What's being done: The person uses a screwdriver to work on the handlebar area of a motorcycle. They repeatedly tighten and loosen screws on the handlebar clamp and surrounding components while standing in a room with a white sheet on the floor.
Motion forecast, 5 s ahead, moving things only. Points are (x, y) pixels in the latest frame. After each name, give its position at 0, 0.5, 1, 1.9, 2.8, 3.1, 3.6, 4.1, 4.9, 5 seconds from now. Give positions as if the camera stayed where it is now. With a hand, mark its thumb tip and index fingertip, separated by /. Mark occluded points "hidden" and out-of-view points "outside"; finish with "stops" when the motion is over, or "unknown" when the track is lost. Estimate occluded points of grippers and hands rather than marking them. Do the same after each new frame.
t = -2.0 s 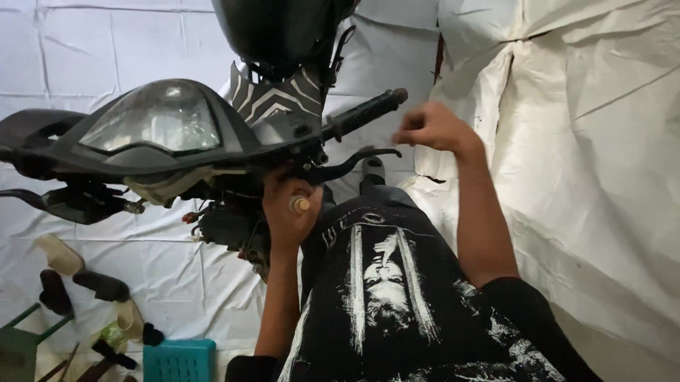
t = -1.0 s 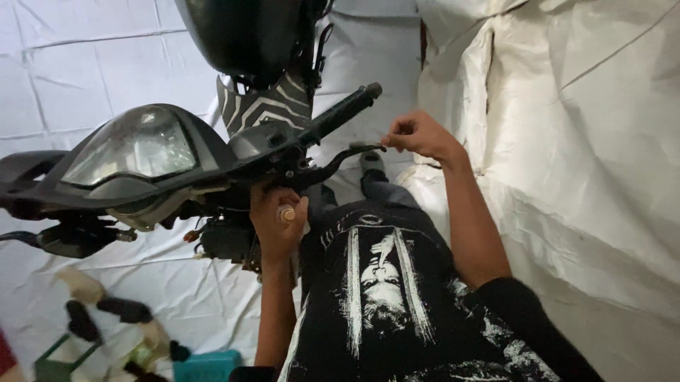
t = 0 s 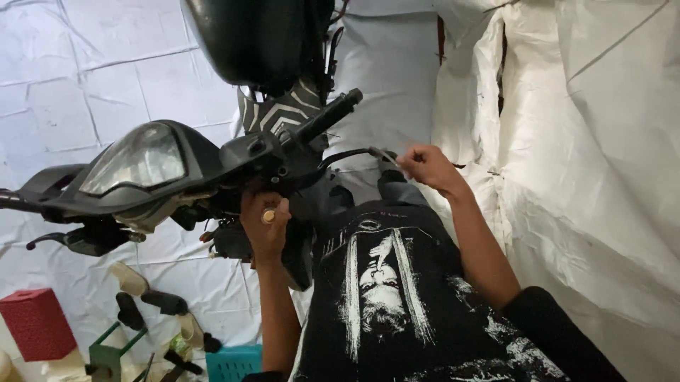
small cleaning brush: (389, 158) (374, 148) (355, 138) (358, 161) (344, 174) (336, 173) (326, 180) (311, 188) (307, 190) (313, 185)
small bottle with yellow cap: (269, 214) (268, 209) (273, 203) (282, 203) (277, 202) (279, 202) (277, 203) (265, 208) stops
left hand: (284, 200)/(282, 212) (283, 193)/(281, 202) (292, 190)/(285, 194) (297, 194)/(291, 199) (295, 189)/(289, 194) (299, 195)/(291, 195) (297, 204)/(286, 199) (285, 206)/(277, 203) (284, 210)/(275, 197) (283, 209)/(275, 196)
right hand: (398, 158)/(406, 171) (385, 145)/(393, 153) (363, 133)/(382, 133) (360, 172)/(375, 168) (345, 186)/(352, 188) (340, 188)/(342, 190) (325, 198)/(331, 200) (317, 205)/(319, 184) (308, 205)/(307, 197) (311, 203)/(314, 194)

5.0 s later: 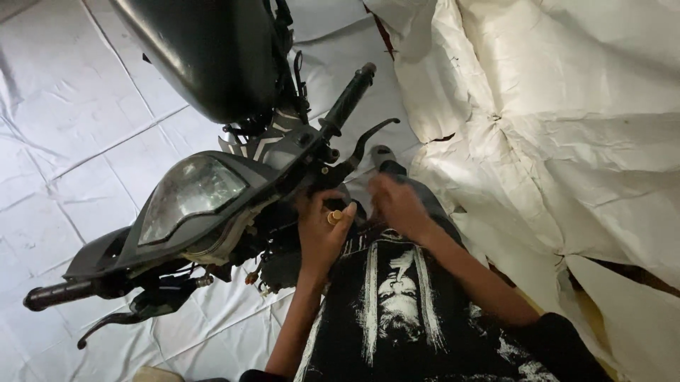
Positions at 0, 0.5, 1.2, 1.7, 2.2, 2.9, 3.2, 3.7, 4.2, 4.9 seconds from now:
small cleaning brush: (365, 178) (356, 182) (370, 174) (360, 183) (365, 183) (367, 178) (371, 176) (374, 167) (382, 161) (394, 144)
left hand: (354, 211)/(339, 204) (353, 210)/(337, 199) (357, 211)/(333, 192) (359, 209)/(332, 190) (363, 212)/(338, 196) (365, 217)/(340, 201) (337, 207)/(329, 204) (340, 214)/(333, 212) (337, 214)/(323, 206) (356, 215)/(343, 218)
right hand: (373, 194)/(370, 185) (369, 198)/(361, 195) (378, 185)/(375, 186) (372, 196)/(363, 198) (374, 192)/(374, 186) (373, 189)/(380, 198) (379, 188)/(378, 193) (382, 177)/(383, 185) (392, 168)/(394, 178) (400, 157)/(395, 164)

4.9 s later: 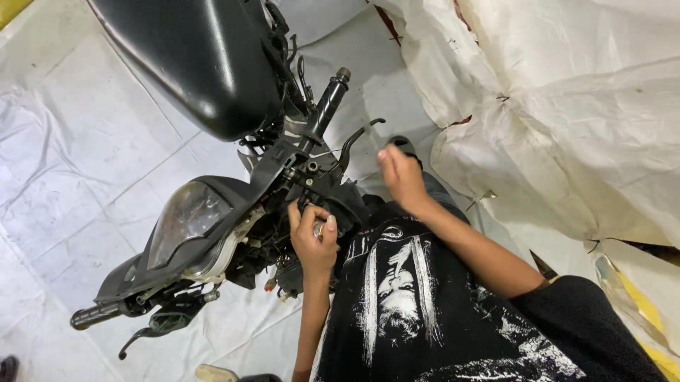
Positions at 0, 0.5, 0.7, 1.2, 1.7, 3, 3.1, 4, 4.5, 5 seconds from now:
small cleaning brush: (376, 143) (373, 153) (361, 163) (373, 159) (368, 171) (363, 197) (358, 200) (347, 201) (347, 202) (365, 157)
small bottle with yellow cap: (320, 229) (324, 231) (326, 232) (331, 234) (335, 232) (341, 226) (342, 227) (334, 228) (330, 230) (331, 235)
left hand: (336, 218)/(329, 222) (337, 219)/(332, 224) (341, 221)/(331, 225) (351, 222)/(334, 223) (352, 221)/(336, 225) (353, 216)/(344, 220) (358, 215)/(344, 217) (351, 217)/(334, 220) (347, 220)/(334, 219) (348, 223)/(333, 223)
right hand: (382, 156)/(380, 162) (378, 156)/(376, 174) (366, 175)/(366, 188) (383, 170)/(382, 181) (374, 183)/(375, 190) (371, 203)/(369, 203) (367, 210)/(367, 212) (357, 207)/(354, 215) (352, 206)/(353, 209) (374, 167)/(374, 171)

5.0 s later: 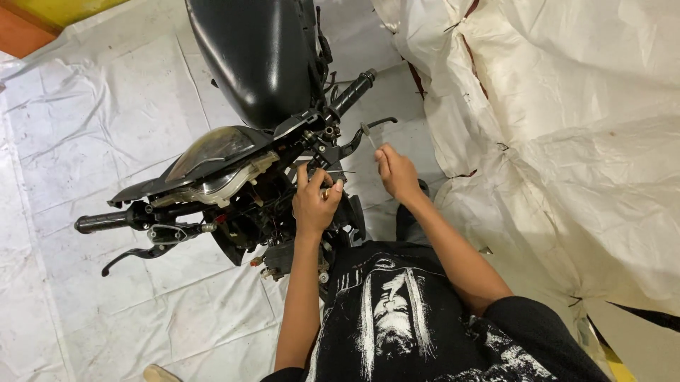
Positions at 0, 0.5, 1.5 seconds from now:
small cleaning brush: (372, 142) (374, 146) (387, 137)
right hand: (378, 152)/(377, 159) (371, 151)/(368, 159) (379, 144)/(371, 147)

